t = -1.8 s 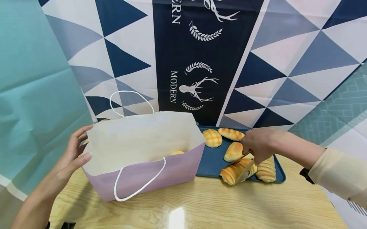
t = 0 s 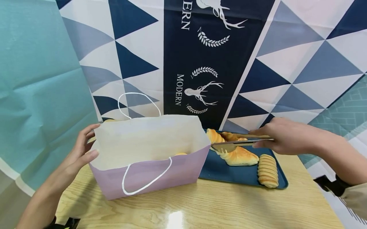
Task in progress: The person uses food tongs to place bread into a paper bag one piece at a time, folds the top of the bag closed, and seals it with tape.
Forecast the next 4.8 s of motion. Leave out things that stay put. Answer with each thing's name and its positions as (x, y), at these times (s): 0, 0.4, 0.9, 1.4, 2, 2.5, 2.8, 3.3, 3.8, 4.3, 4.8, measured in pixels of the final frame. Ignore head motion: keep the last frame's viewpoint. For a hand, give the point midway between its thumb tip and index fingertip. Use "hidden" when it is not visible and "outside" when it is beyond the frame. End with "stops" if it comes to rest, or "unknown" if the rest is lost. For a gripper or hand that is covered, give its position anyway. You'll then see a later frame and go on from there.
metal food tongs: (244, 141) (244, 121) (237, 106) (227, 109) (214, 123) (211, 121) (216, 120) (232, 114) (245, 115) (250, 124) (251, 133)
striped croissant bread: (219, 141) (217, 121) (206, 101) (192, 103) (180, 120) (176, 147) stops
right hand: (256, 142) (263, 124) (261, 111) (252, 115) (231, 126) (230, 125) (235, 124) (252, 119) (265, 120) (264, 128) (262, 137)

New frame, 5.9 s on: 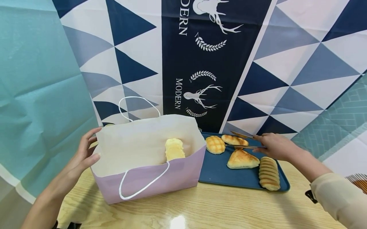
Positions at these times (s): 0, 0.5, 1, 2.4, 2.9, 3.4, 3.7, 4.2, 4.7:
metal food tongs: (248, 141) (249, 142) (249, 141) (237, 125) (229, 119) (220, 116) (205, 120) (184, 129) (179, 129)
oblong scored bread roll: (235, 141) (235, 141) (235, 141) (216, 118) (206, 109) (193, 104) (177, 108) (156, 121) (139, 166)
right hand: (259, 145) (258, 145) (259, 147) (254, 134) (249, 128) (240, 126) (228, 130) (208, 137) (202, 136)

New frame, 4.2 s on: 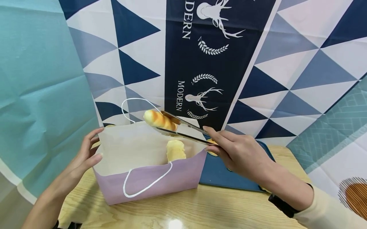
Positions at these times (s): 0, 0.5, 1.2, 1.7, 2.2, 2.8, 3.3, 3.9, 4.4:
metal food tongs: (188, 130) (184, 130) (221, 122) (231, 131) (230, 145) (228, 156) (228, 156) (229, 154) (229, 153)
oblong scored bread roll: (161, 122) (144, 166) stops
right hand: (212, 138) (206, 137) (239, 130) (248, 139) (243, 151) (240, 160) (241, 161) (242, 159) (241, 158)

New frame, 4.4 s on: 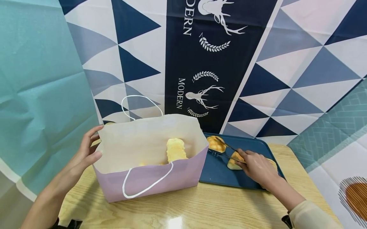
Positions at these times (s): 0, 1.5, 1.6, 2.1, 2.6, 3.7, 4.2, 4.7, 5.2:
metal food tongs: (230, 152) (233, 139) (233, 138) (230, 129) (223, 127) (183, 132) (198, 129) (231, 126) (248, 134)
round crosshatched bun: (216, 144) (214, 127) (214, 125) (209, 113) (194, 106) (154, 120) (148, 159) stops
right hand: (242, 157) (247, 148) (246, 146) (245, 141) (237, 138) (205, 142) (216, 138) (247, 137) (262, 145)

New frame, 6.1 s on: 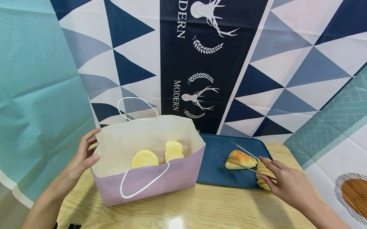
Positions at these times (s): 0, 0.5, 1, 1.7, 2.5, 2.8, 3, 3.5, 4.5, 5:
metal food tongs: (253, 163) (254, 171) (256, 171) (255, 172) (252, 166) (251, 161) (250, 158) (245, 147) (227, 138) (213, 139)
triangular bread: (240, 160) (240, 160) (240, 160) (241, 160) (236, 154) (233, 148) (230, 144) (220, 131) (192, 119) (179, 121)
right hand: (264, 168) (267, 178) (267, 175) (270, 177) (269, 173) (266, 168) (264, 165) (262, 158) (244, 147) (231, 147)

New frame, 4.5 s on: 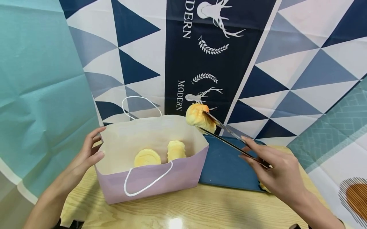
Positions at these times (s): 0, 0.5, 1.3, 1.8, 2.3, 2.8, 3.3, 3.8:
metal food tongs: (232, 139) (218, 140) (183, 144) (165, 141) (166, 132) (198, 120) (232, 116) (255, 123)
triangular bread: (200, 118) (186, 121) (151, 132) (132, 133) (121, 166) stops
right hand: (250, 148) (236, 148) (204, 150) (186, 147) (186, 138) (215, 129) (248, 127) (268, 132)

